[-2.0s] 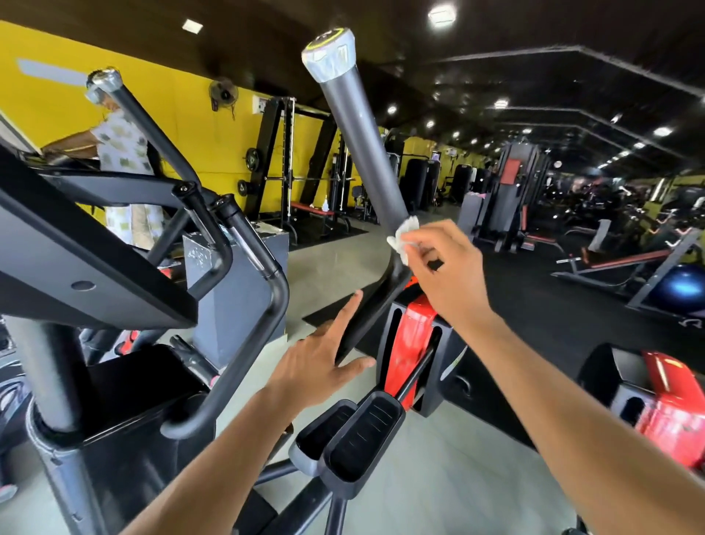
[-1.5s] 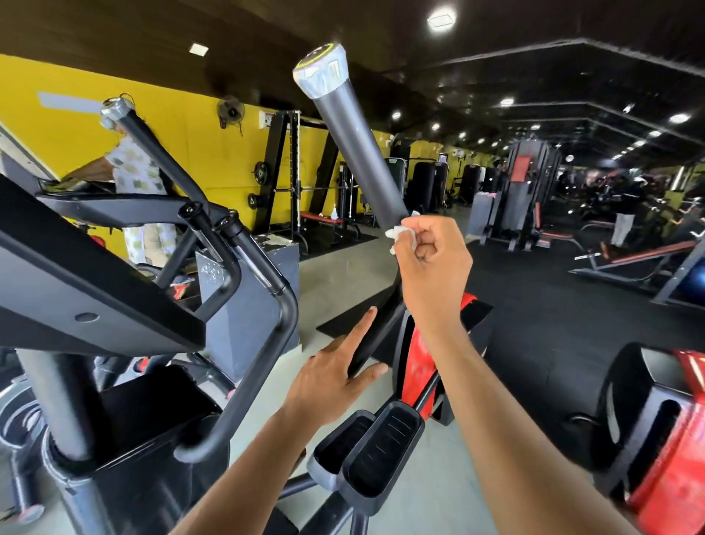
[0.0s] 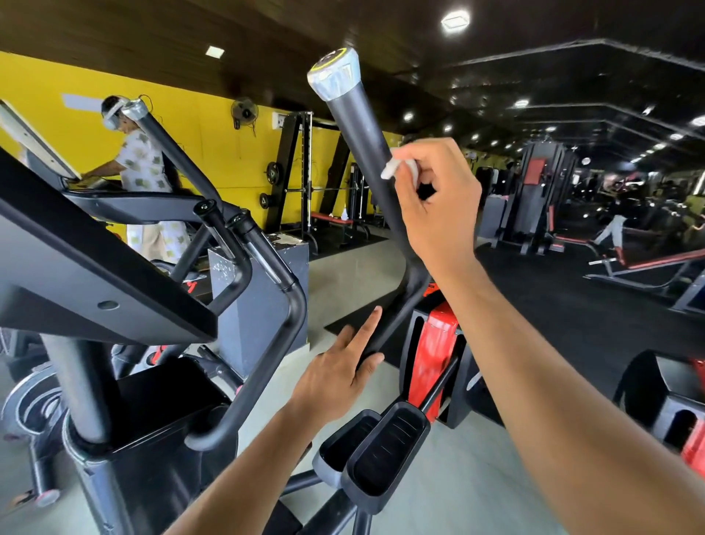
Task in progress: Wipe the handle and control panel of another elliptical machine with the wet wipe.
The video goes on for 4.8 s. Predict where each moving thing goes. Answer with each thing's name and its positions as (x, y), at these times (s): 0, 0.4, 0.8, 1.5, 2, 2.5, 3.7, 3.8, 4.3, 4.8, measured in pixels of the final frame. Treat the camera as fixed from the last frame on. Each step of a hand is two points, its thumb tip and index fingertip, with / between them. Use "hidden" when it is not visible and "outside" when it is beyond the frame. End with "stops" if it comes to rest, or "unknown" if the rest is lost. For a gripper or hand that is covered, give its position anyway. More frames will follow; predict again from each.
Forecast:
crumpled white wet wipe: (399, 169) (413, 194) (374, 175) (354, 147) (316, 104) (386, 230) (332, 60) (334, 87) (351, 145) (405, 261)
left hand: (385, 354)/(379, 307) (384, 361)/(382, 309) (381, 360)/(379, 308) (374, 371)/(371, 316) (370, 374)/(370, 319) (364, 386)/(361, 329) (362, 388)/(358, 330) stops
right hand: (406, 158)/(396, 165) (422, 194)/(414, 193) (403, 180)/(378, 186) (398, 166)/(372, 178) (370, 125)/(350, 138) (430, 262)/(407, 264) (324, 60)/(311, 67) (341, 73)/(324, 81) (374, 53)/(341, 144) (421, 220)/(398, 251)

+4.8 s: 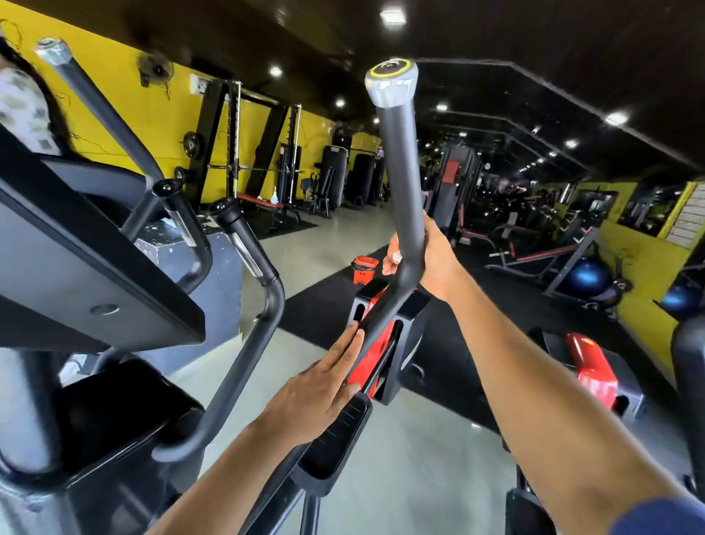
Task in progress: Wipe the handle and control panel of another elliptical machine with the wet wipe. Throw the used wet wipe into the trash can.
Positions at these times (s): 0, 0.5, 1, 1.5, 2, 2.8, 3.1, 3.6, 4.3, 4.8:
crumpled white wet wipe: (395, 257) (411, 325) (428, 399) (488, 438) (524, 459) (515, 372) (504, 347) (505, 311) (479, 280) (452, 257)
left hand: (362, 381)/(359, 327) (367, 388)/(361, 330) (400, 461)/(410, 422) (451, 457)/(452, 433) (489, 457)/(486, 449) (490, 362)/(489, 363) (479, 335)/(478, 335) (481, 306)/(481, 305) (463, 277)/(462, 277) (438, 256)/(436, 257)
right hand: (411, 219)/(391, 247) (389, 310)/(387, 307) (429, 412)/(425, 395) (489, 448)/(495, 441) (519, 454)/(520, 451) (517, 369)/(520, 372) (506, 345)/(509, 341) (510, 309)/(506, 305) (480, 276)/(481, 275) (457, 255)/(453, 253)

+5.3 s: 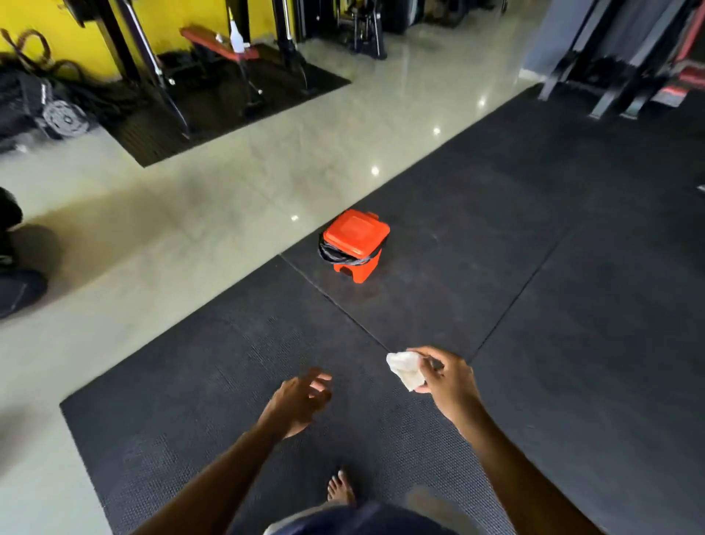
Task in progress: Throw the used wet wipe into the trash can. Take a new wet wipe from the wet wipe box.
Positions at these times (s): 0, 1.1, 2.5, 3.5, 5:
crumpled white wet wipe: (407, 368) (348, 167) (358, 172) hidden hidden
left hand: (325, 385)/(328, 372) (316, 170)/(317, 171) (332, 161)/(333, 163) (261, 148)/(255, 148) outside
right hand: (421, 355)/(406, 348) (354, 164)/(350, 162) (363, 184)/(361, 181) (281, 147)/(280, 145) outside

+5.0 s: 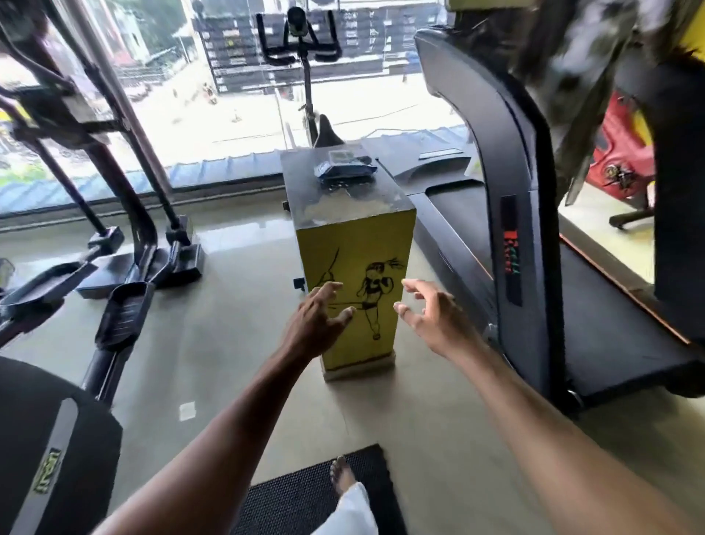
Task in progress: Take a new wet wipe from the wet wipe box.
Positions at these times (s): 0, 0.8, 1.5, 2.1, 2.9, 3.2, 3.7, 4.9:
white wet wipe sheet: hidden hidden hidden (347, 163) (347, 153) (348, 147) (349, 151) (344, 145)
left hand: (352, 302)/(341, 282) (339, 185)/(336, 177) (340, 167)/(336, 164) (341, 173)/(337, 166) stops
right hand: (396, 297)/(401, 275) (363, 175)/(364, 168) (347, 162)/(347, 162) (351, 163)/(351, 163) (348, 148)/(350, 151) (349, 141)/(349, 140) (348, 152)/(342, 142) (349, 136)/(349, 136)

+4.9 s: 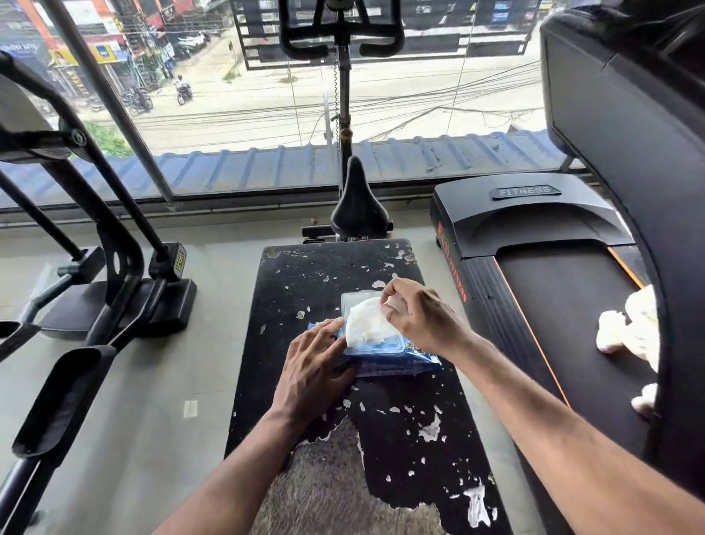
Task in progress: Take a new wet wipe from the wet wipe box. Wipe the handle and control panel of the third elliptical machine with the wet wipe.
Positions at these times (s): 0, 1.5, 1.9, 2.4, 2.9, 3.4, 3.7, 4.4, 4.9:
white wet wipe sheet: (369, 323) (395, 312) (387, 317) (387, 328) (368, 398) outside outside hidden hidden
left hand: (356, 366)/(350, 336) (357, 334)/(357, 316) (380, 338)/(359, 309) (336, 336)/(337, 305) (334, 405)/(322, 340) outside outside unknown
right hand: (384, 302)/(384, 303) (419, 292)/(413, 284) (405, 290)/(402, 283) (418, 282)/(417, 275) (323, 356)/(327, 339) outside outside unknown

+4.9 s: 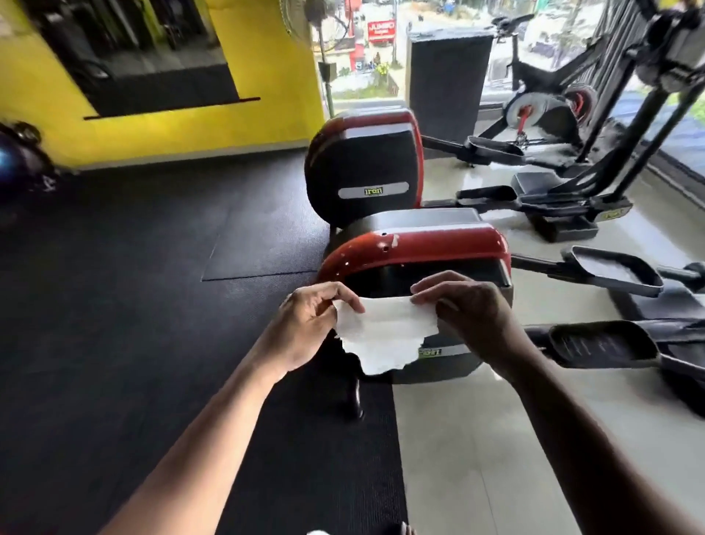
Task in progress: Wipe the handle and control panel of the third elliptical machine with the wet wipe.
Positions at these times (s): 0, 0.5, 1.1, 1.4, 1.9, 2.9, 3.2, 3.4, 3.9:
white wet wipe sheet: (386, 332) (238, 278) (178, 238) (182, 216) (203, 151) (281, 108) (318, 102) (337, 106) (385, 100)
left hand: (328, 311)/(356, 306) (222, 270)/(220, 247) (160, 235)/(167, 227) (169, 208)/(168, 209) (190, 147)/(192, 147) (280, 106)/(288, 109) (318, 97)/(322, 101) (337, 101)/(340, 104) (383, 97)/(394, 95)
right hand: (432, 308)/(409, 294) (260, 251)/(257, 242) (192, 214)/(187, 212) (187, 210)/(189, 198) (213, 145)/(216, 151) (286, 95)/(285, 103) (318, 91)/(333, 101) (338, 103)/(351, 104) (384, 98)/(404, 93)

